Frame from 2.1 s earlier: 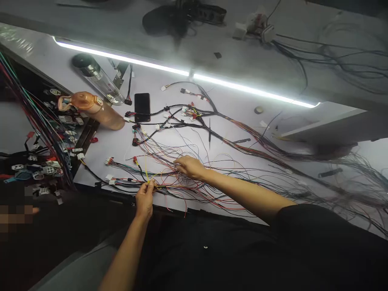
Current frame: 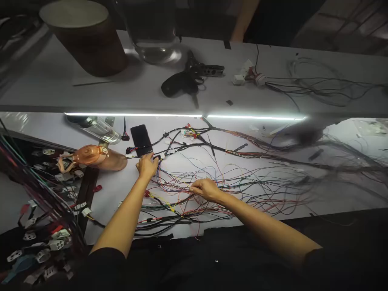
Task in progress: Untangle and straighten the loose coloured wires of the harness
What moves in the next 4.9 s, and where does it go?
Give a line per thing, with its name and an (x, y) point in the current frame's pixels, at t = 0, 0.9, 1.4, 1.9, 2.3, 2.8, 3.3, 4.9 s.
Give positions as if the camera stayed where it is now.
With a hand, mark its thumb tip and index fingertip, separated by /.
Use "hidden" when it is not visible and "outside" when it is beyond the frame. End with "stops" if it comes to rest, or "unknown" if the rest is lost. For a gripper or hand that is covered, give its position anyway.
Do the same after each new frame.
left hand: (157, 159)/(154, 155) (164, 185)/(159, 175) (165, 184)/(164, 178) (163, 183)/(165, 184) (161, 179)/(162, 180) (145, 139)/(139, 136) (178, 219)/(177, 212) (178, 218)/(179, 220)
right hand: (190, 189)/(192, 193) (169, 189)/(167, 185) (171, 188)/(172, 190) (170, 188)/(171, 190) (177, 183)/(175, 182) (214, 184)/(209, 178) (222, 224)/(213, 223) (225, 241)/(215, 236)

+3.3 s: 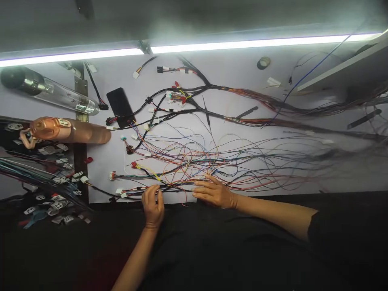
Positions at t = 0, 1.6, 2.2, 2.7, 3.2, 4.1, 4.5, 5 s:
wire harness with loose coloured wires: (203, 166) (198, 167) (193, 172) (197, 177) (196, 179) (190, 184) (195, 184) (197, 184)
left hand: (160, 192)/(160, 185) (165, 189)/(166, 190) (168, 193)/(167, 191) (162, 199)/(160, 191) (159, 201)/(161, 195) (153, 207)/(154, 201) (153, 204)/(148, 201) (157, 202)/(155, 197)
right hand: (203, 199)/(194, 197) (212, 207)/(202, 204) (208, 210)/(199, 206) (207, 218)/(199, 210) (169, 204)/(169, 197) (174, 202)/(168, 197) (174, 203)/(169, 197) (182, 205)/(178, 201)

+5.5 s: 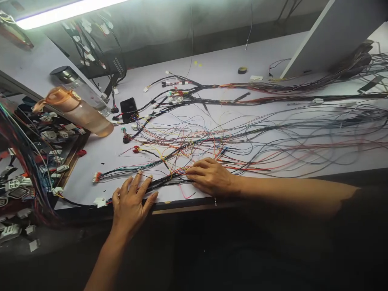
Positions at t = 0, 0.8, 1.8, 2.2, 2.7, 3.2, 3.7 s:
wire harness with loose coloured wires: (203, 151) (205, 147) (211, 150) (211, 148) (216, 144) (204, 154) (192, 165)
left hand: (153, 192)/(151, 178) (152, 191)/(151, 182) (174, 166)/(169, 169) (171, 165)/(166, 169) (163, 167)/(162, 171) (170, 179)/(170, 181) (165, 182)/(167, 184)
right hand: (193, 184)/(189, 179) (162, 186)/(157, 180) (183, 173)/(181, 172) (184, 171)/(183, 172) (178, 174)/(184, 170) (160, 163)/(173, 174) (117, 154)/(117, 163)

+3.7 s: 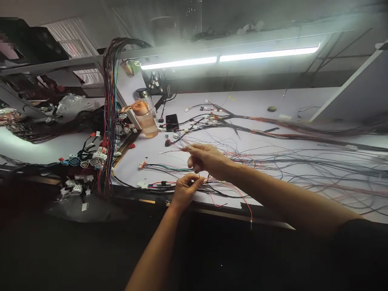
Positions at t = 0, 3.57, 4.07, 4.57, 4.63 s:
wire harness with loose coloured wires: (233, 168) (226, 163) (220, 157) (244, 165) (243, 165)
left hand: (204, 179)/(203, 182) (121, 109)/(130, 111) unknown
right hand: (187, 146)/(182, 152) (210, 184)/(205, 181) (209, 189)/(204, 183) (207, 177)/(206, 177) (207, 177)/(206, 177)

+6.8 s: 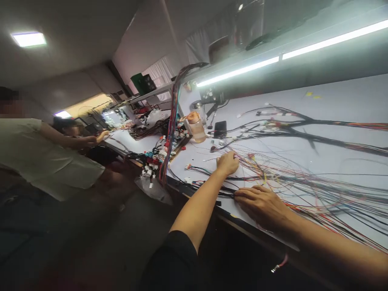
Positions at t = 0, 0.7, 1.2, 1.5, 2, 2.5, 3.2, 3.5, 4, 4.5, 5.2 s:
wire harness with loose coloured wires: (291, 184) (307, 187) (299, 187) (297, 189) (296, 190) (290, 188) (300, 193) (305, 192) (299, 191) (305, 191) (295, 193)
left hand: (235, 159)/(236, 157) (236, 176)/(234, 174) (234, 179)/(230, 180) (233, 179)/(230, 180) (234, 179)/(230, 180) (233, 179)/(229, 180) (251, 174)/(250, 171) (256, 166)/(251, 165) (230, 172)/(223, 172) (228, 176)/(221, 175) (230, 178)/(223, 174)
right hand: (241, 202)/(234, 201) (242, 194)/(238, 192) (312, 190)/(305, 183) (290, 170)/(284, 169) (260, 158)/(259, 158) (253, 162)/(259, 166) (263, 153)/(266, 161) (284, 141)/(271, 153) (311, 144)/(296, 159) (317, 142)/(306, 144) (227, 162)/(233, 171)

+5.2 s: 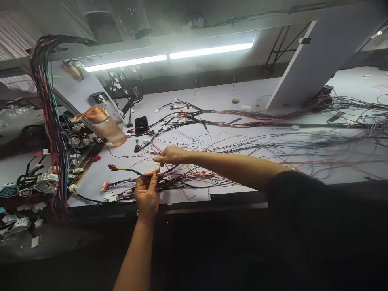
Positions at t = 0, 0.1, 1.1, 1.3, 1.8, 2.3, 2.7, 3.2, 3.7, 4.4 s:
wire harness with loose coloured wires: (203, 166) (204, 166) (208, 162) (209, 161) (208, 159) (209, 161) stops
left hand: (157, 175)/(152, 174) (158, 175)/(152, 175) (156, 174)/(150, 174) (153, 174)/(141, 170) (148, 186)/(122, 181) (149, 187)/(120, 185) (132, 191)/(124, 192) (157, 195)/(155, 183) (154, 195)/(151, 182) (171, 193)/(169, 176)
right hand: (152, 160)/(161, 167) (149, 162)/(158, 168) (196, 158)/(194, 153) (198, 158)/(196, 152) (200, 157)/(196, 152) (172, 176)/(165, 170) (166, 197)/(159, 189) (167, 199)/(158, 189) (200, 188)/(191, 175) (237, 188)/(230, 178)

